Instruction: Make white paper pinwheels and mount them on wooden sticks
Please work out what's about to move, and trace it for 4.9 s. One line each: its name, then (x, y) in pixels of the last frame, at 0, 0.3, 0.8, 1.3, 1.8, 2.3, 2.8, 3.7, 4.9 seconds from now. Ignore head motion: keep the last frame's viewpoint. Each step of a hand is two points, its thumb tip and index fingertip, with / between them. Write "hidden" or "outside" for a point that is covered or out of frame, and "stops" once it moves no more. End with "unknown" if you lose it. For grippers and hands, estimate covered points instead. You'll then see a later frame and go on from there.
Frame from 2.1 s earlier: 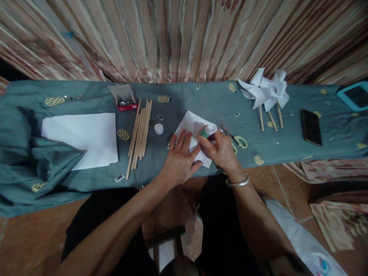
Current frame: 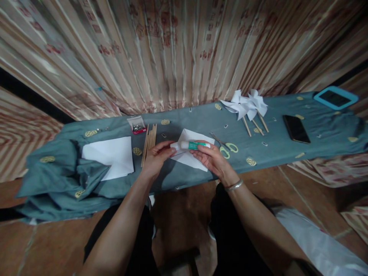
green and white glue stick: (195, 146) (192, 147) (186, 155) (170, 160) (160, 156) stops
white glue stick cap: (175, 146) (175, 147) (173, 153) (163, 149) stops
white paper square with diagonal cuts: (192, 152) (192, 152) (192, 152) (192, 152) (192, 152) (196, 150) (198, 146) (193, 144) (192, 144)
left hand: (177, 150)/(175, 143) (177, 150)/(175, 144) (178, 156)/(176, 149) (166, 150)/(162, 143) (159, 154)/(162, 147) (193, 169)/(195, 163) (194, 164)/(195, 162) stops
right hand: (196, 147)/(196, 143) (193, 149)/(194, 144) (185, 157)/(185, 152) (167, 173)/(169, 154) (159, 173)/(162, 159) (205, 161)/(196, 155) (209, 165)/(199, 158) (199, 155)/(199, 156) (198, 154)/(199, 156)

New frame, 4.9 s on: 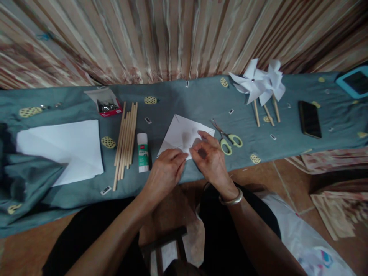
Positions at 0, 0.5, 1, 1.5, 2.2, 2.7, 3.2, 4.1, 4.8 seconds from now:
left hand: (185, 161)/(189, 156) (185, 160)/(190, 156) (184, 160)/(188, 155) (184, 160)/(188, 156) (185, 161)/(188, 157) (181, 159)/(187, 156) (182, 155)/(187, 147) (189, 163)/(188, 162) (187, 168)/(189, 165)
right hand: (192, 149)/(193, 152) (193, 148)/(193, 150) (191, 149)/(192, 150) (195, 150)/(184, 142) (198, 152)/(187, 141) (206, 137)/(203, 127) (215, 140)/(209, 130) (217, 157)/(202, 147) (208, 157)/(203, 155)

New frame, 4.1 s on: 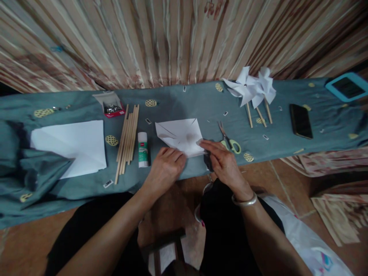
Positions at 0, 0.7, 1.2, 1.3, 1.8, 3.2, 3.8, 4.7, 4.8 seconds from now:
right hand: (211, 154)/(197, 145) (202, 154)/(198, 152) (192, 148)/(190, 139) (190, 147)/(188, 138) (187, 146)/(183, 139) (186, 147)/(180, 140) (181, 155)/(177, 152) (206, 136)/(203, 123) (202, 135)/(202, 121)

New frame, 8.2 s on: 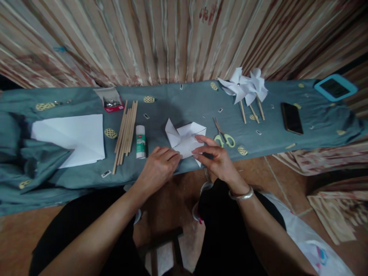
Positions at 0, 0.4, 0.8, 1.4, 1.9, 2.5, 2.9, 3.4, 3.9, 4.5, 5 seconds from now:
right hand: (194, 156)/(192, 154) (189, 148)/(187, 149) (188, 145)/(186, 147) (188, 145)/(187, 146) (188, 144)/(187, 145) (187, 145)/(187, 144) (187, 144)/(184, 141) (187, 149)/(178, 143) (189, 152)/(178, 142) (188, 154)/(179, 143) (200, 134)/(196, 122)

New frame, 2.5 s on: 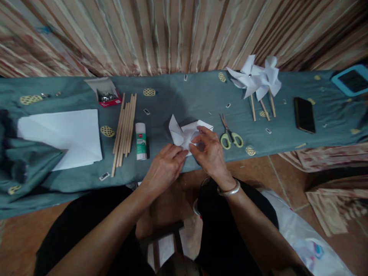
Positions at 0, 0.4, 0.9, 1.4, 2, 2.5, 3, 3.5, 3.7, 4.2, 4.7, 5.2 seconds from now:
left hand: (185, 158)/(188, 154) (184, 159)/(188, 154) (184, 159)/(188, 155) (183, 159)/(187, 154) (183, 158)/(187, 156) (184, 158)/(187, 154) (173, 149)/(179, 144) (190, 167)/(189, 157) (187, 165)/(188, 160) (184, 163)/(185, 162) (183, 164)/(184, 162) (187, 165)/(193, 155)
right hand: (192, 144)/(192, 143) (191, 144)/(188, 140) (192, 149)/(182, 143) (194, 153)/(182, 142) (192, 154)/(182, 142) (206, 133)/(202, 120) (211, 140)/(209, 131) (211, 143)/(211, 136) (215, 142)/(212, 135) (218, 151)/(207, 147) (210, 155)/(204, 153) (196, 146)/(192, 144)

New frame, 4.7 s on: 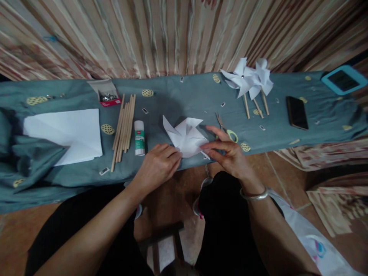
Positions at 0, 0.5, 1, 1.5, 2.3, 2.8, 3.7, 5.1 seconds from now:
left hand: (180, 158)/(181, 158) (183, 160)/(189, 150) (184, 159)/(191, 153) (184, 158)/(190, 152) (184, 159)/(190, 152) (184, 159)/(190, 152) (183, 159)/(190, 152) (178, 144)/(185, 142)
right hand: (206, 150)/(200, 148) (192, 141)/(189, 140) (188, 140)/(186, 141) (189, 141)/(187, 139) (189, 142)/(183, 142) (188, 142)/(182, 142) (190, 145)/(179, 141) (190, 147)/(181, 139)

